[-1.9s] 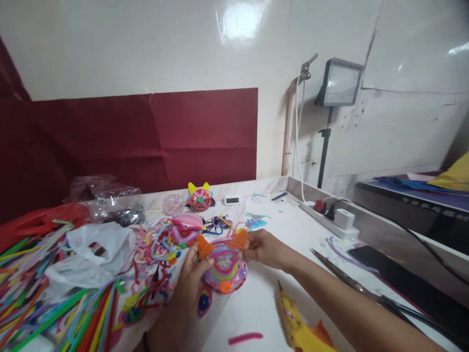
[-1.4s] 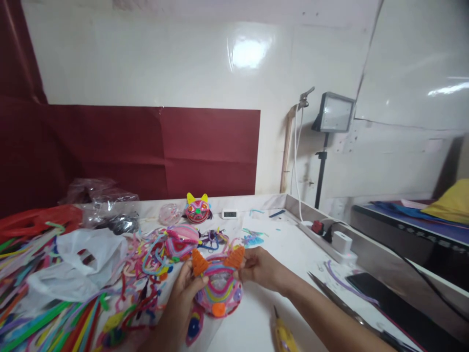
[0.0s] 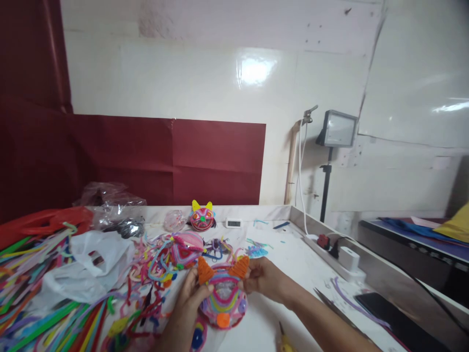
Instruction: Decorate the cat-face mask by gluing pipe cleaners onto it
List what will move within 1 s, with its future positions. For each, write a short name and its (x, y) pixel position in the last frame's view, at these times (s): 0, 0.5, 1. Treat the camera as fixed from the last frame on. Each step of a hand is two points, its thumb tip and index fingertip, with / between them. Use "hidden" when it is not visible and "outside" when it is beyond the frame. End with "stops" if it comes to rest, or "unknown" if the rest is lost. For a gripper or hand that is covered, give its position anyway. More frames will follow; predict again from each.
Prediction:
right hand: (233, 276)/(239, 284) (232, 284)/(245, 285) (234, 291)/(249, 284)

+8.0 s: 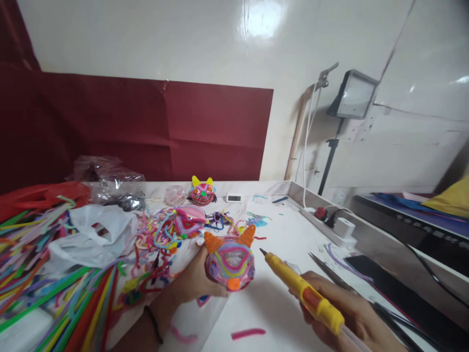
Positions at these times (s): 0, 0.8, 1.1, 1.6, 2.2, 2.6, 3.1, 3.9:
yellow hot glue gun: (305, 292) (271, 258) (261, 254) (249, 243) (244, 240) (243, 238) (248, 236) (262, 233)
left hand: (229, 295)/(223, 242) (216, 248)/(219, 242) (213, 247)/(214, 250) (213, 247)/(216, 246) (213, 247)/(215, 249) (214, 247)/(215, 249) (214, 247)/(215, 250) (214, 247)/(217, 245)
right hand: (307, 310)/(301, 315) (275, 276)/(270, 279) (266, 272)/(268, 279) (255, 256)/(258, 269) (249, 250)/(255, 263) (248, 248)/(257, 260) (253, 247)/(261, 258) (268, 242)/(275, 258)

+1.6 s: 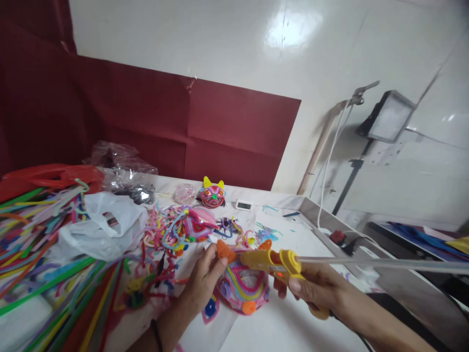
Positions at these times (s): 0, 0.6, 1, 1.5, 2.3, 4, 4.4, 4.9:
yellow hot glue gun: (272, 262) (267, 258) (267, 256) (272, 254) (289, 253) (318, 346) stops
right hand: (285, 281)/(280, 293) (277, 273)/(277, 286) (278, 271)/(280, 283) (283, 270)/(284, 281) (300, 267)/(300, 284) (327, 348)/(316, 330) (246, 270)/(238, 256) (246, 265)/(243, 267)

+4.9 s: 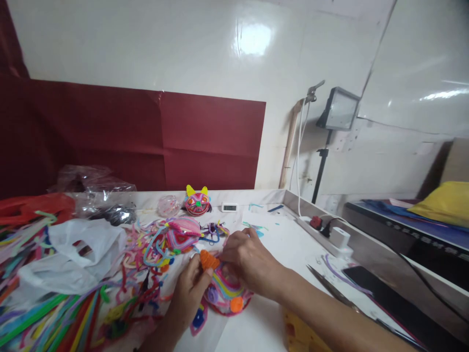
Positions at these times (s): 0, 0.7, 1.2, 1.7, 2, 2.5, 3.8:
yellow hot glue gun: (299, 333) (299, 333) (299, 333) (299, 333) (299, 333) (299, 333) (304, 295)
left hand: (214, 268)/(211, 268) (213, 270)/(211, 258) (232, 296)/(217, 259) (228, 290)/(218, 256) (228, 288)/(218, 254) (230, 286)/(220, 255) (231, 280)/(211, 238)
right hand: (228, 269)/(226, 272) (227, 268)/(224, 272) (227, 268)/(224, 272) (229, 268)/(225, 270) (228, 268)/(221, 267) (263, 251)/(258, 244) (326, 311)/(304, 291)

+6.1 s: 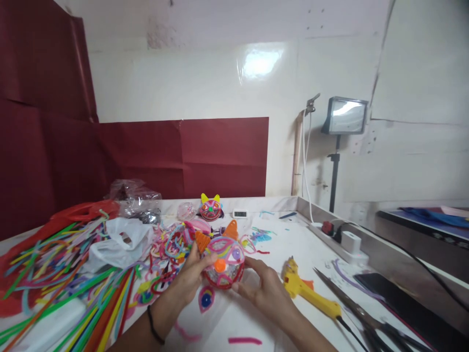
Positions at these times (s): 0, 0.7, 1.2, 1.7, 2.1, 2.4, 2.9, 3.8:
colorful cat-face mask with orange ears: (224, 260) (224, 264) (225, 264) (226, 266) (226, 265) (227, 266) (228, 266) (231, 276)
left hand: (216, 253)/(205, 233) (220, 258)/(210, 236) (222, 260)/(207, 233) (225, 263)/(209, 233) (227, 265)/(204, 231) (229, 269)/(201, 230) stops
right hand: (232, 281)/(233, 259) (235, 288)/(236, 262) (233, 286)/(234, 261) (233, 287)/(236, 261) (232, 289)/(238, 260) (233, 289)/(238, 260) (232, 292)/(240, 260) (258, 250)/(256, 248)

